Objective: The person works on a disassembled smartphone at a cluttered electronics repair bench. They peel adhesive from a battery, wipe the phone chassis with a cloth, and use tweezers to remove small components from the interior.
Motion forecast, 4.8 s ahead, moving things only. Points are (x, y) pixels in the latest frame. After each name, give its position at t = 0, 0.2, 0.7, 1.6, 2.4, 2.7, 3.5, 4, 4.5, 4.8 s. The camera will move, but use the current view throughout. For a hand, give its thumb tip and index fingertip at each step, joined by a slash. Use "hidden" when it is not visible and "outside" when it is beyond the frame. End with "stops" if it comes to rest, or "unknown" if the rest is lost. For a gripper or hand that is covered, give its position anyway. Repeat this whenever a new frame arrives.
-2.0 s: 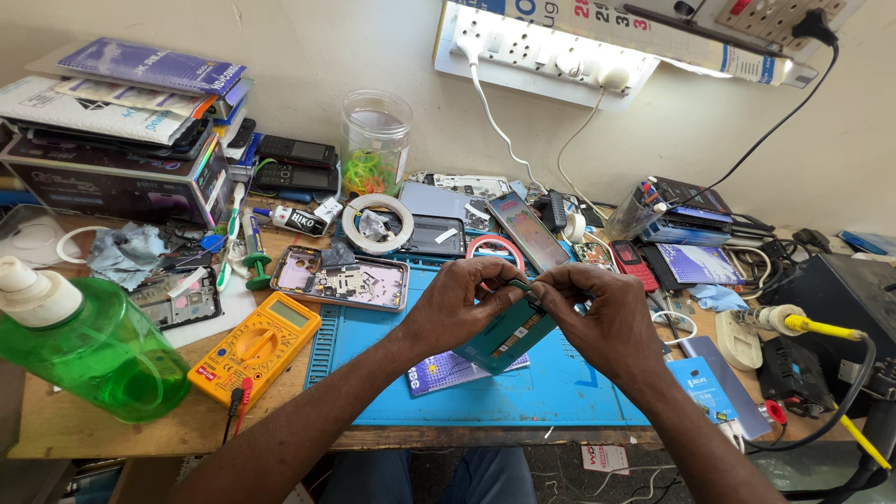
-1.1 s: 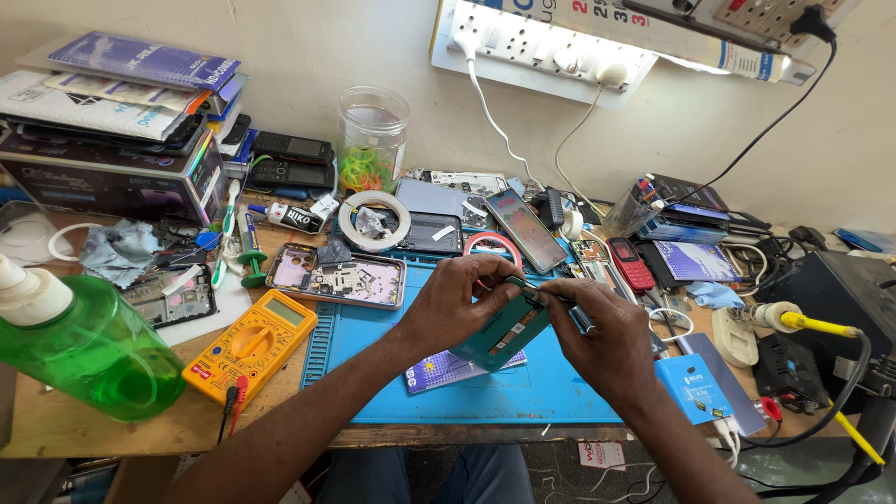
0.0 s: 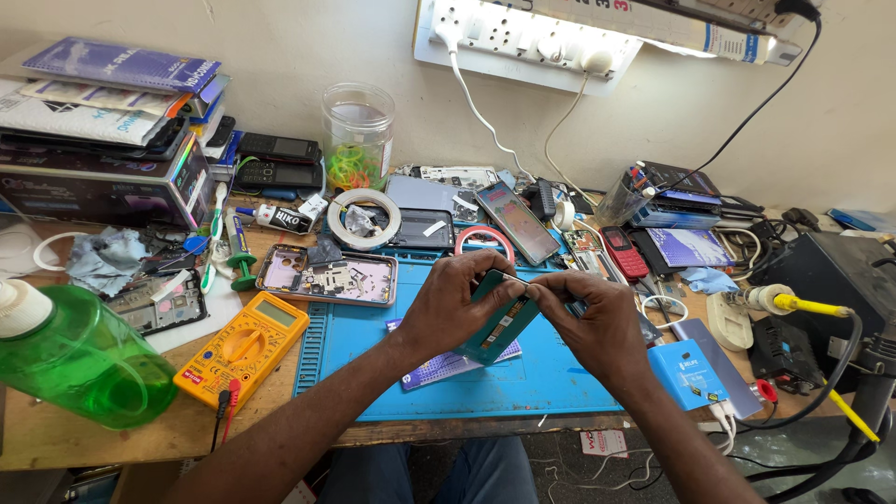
phone display panel with teal back: (500, 321) (499, 320) (495, 327) (501, 330) (499, 325) (500, 325) (498, 327) (491, 332) (496, 332) (519, 307)
right hand: (534, 291)/(533, 283) (535, 295)/(534, 287) (520, 292)/(527, 291) (518, 283)/(534, 300) (547, 297)/(543, 302) (555, 306)/(552, 310) (538, 308)/(534, 279) (527, 313)/(514, 283) (549, 315)/(542, 290) (552, 318)/(554, 298)

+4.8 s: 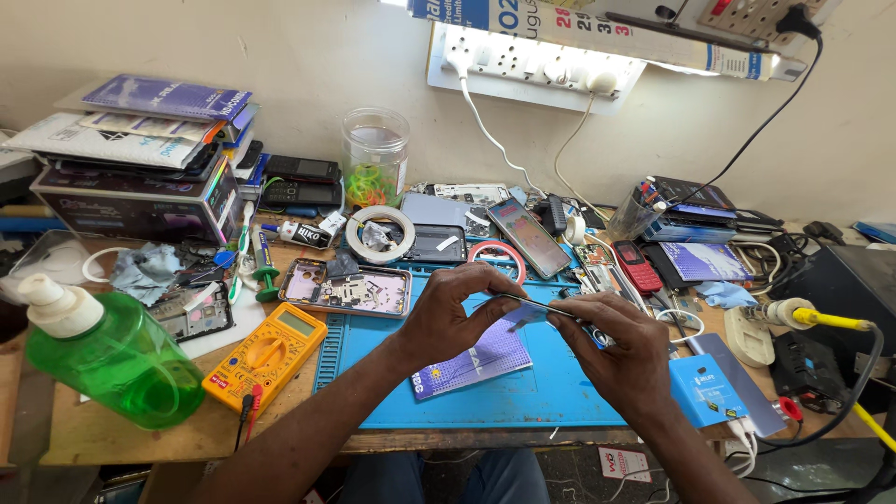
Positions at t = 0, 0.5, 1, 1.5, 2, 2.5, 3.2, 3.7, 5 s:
phone display panel with teal back: (524, 311) (526, 313) (528, 314) (528, 306) (530, 301) (529, 293) (509, 330) (505, 344) (499, 357)
left hand: (520, 307)/(521, 293) (522, 320)/(522, 308) (518, 317)/(521, 304) (519, 317)/(521, 307) (523, 320)/(518, 312) (519, 313)/(517, 302) (512, 299)/(508, 287) (512, 294)/(511, 286) (505, 284)/(512, 291)
right hand: (556, 322)/(558, 302) (548, 328)/(554, 303) (554, 331)/(551, 307) (556, 324)/(545, 309) (525, 319)/(534, 310) (589, 307)/(584, 279) (551, 301)/(549, 291) (545, 297)/(543, 290) (537, 298)/(530, 274)

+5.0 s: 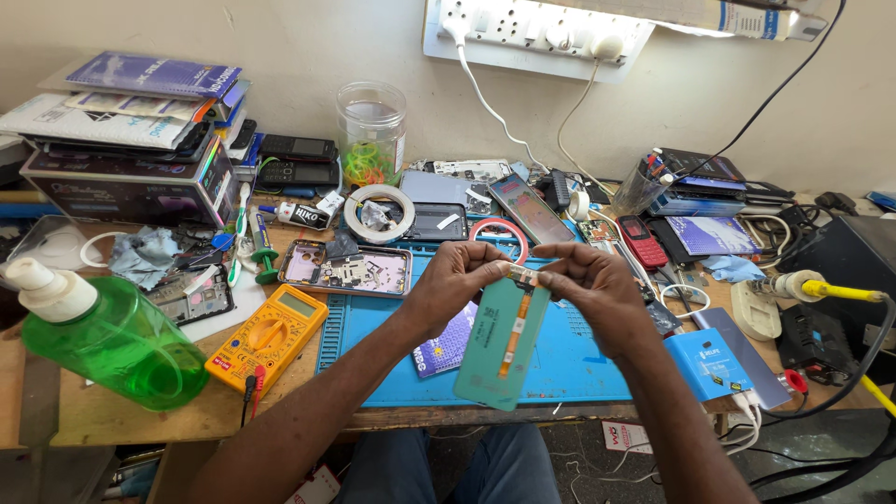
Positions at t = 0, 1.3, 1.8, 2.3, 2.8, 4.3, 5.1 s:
phone display panel with teal back: (503, 337) (533, 277) (624, 282) (885, 223) (802, 168) (693, 219) (693, 219)
black and silver phone chassis: (605, 239) (605, 239) (605, 239) (605, 239) (605, 239) (603, 253) (499, 307)
left hand: (507, 263)/(515, 270) (457, 218)/(465, 201) (475, 355)/(493, 285) (501, 306)/(511, 262) (502, 315)/(511, 272) (455, 241)/(452, 206) (456, 221)/(453, 197)
right hand: (541, 277)/(533, 252) (552, 310)/(556, 289) (647, 319)/(662, 312) (834, 270)/(863, 262) (784, 195)/(798, 192) (591, 238)/(613, 219) (551, 300)/(514, 300)

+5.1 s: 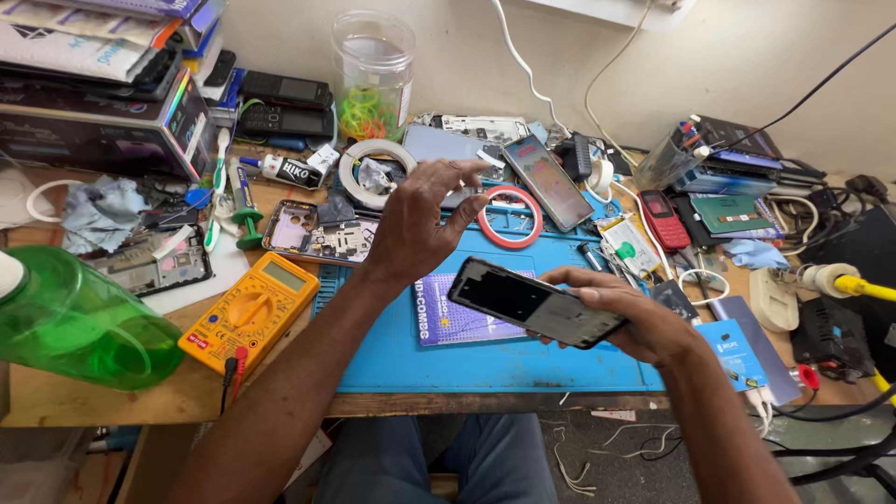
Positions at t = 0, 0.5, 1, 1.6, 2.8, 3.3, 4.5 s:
black and silver phone chassis: (535, 302) (495, 301) (507, 309) (485, 306) (484, 314) stops
left hand: (486, 198)/(484, 168) (485, 183)/(482, 161) (462, 346)/(473, 250) (439, 346)/(438, 272) (503, 352)/(519, 300) (508, 354)/(523, 301) (433, 360)/(408, 262)
right hand: (588, 293)/(539, 286) (529, 340)/(525, 278) (537, 267)/(522, 287) (537, 347)/(550, 269) (575, 337)/(572, 311) (581, 338)/(578, 312) (422, 359)/(433, 295)

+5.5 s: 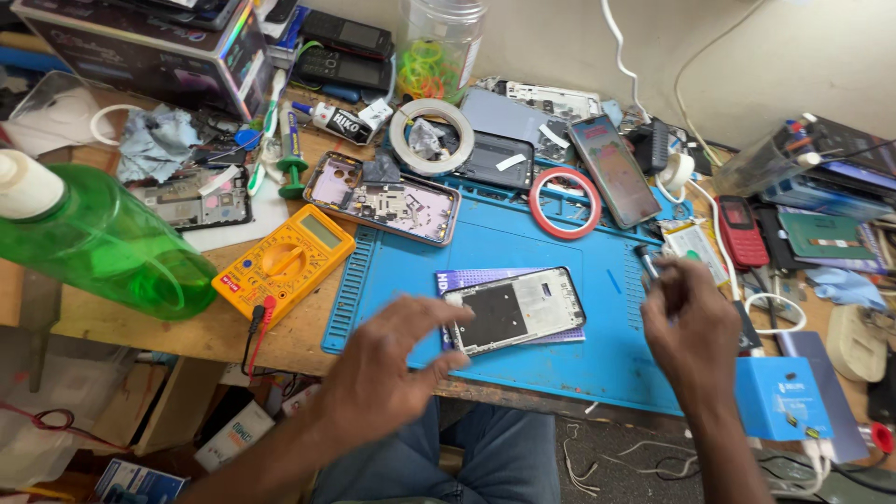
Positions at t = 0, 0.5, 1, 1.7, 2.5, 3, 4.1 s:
small thin metal blade: (559, 371) (531, 424) (551, 318) (514, 288) (486, 302) hidden (479, 307)
left hand: (462, 362)/(464, 312) (514, 431)/(508, 432) (482, 381)/(461, 288) (482, 384)/(464, 310) (482, 385)/(464, 308) (479, 379)/(458, 289) (481, 380)/(450, 289)
right hand: (652, 286)/(656, 262) (536, 431)/(538, 414) (559, 330)/(563, 319) (512, 300)/(514, 294) (504, 304)/(503, 292) (486, 314)/(485, 302) (484, 311)/(486, 300)

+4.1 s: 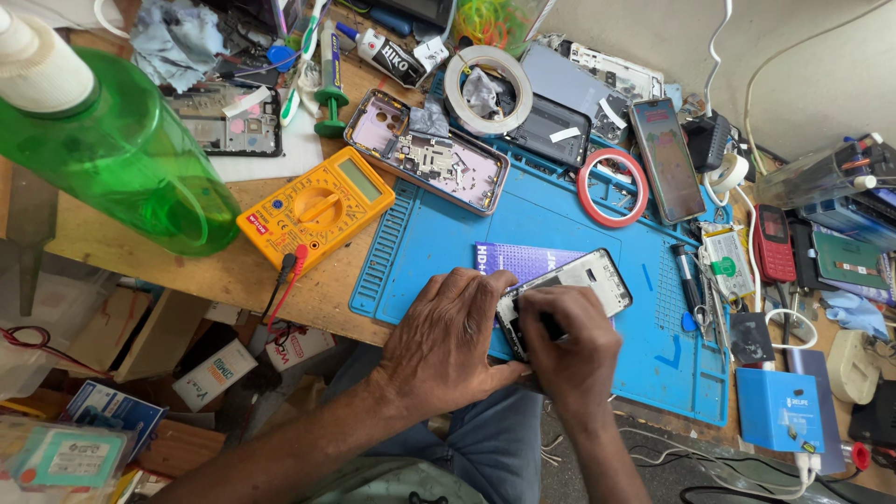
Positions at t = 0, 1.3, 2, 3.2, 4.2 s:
small thin metal blade: (517, 295) (531, 289) (572, 270) (601, 258) (628, 284)
right hand: (530, 304)/(536, 294) (529, 311)/(527, 300) (565, 293)/(567, 279) (599, 270)/(605, 265) (635, 289)/(641, 283)

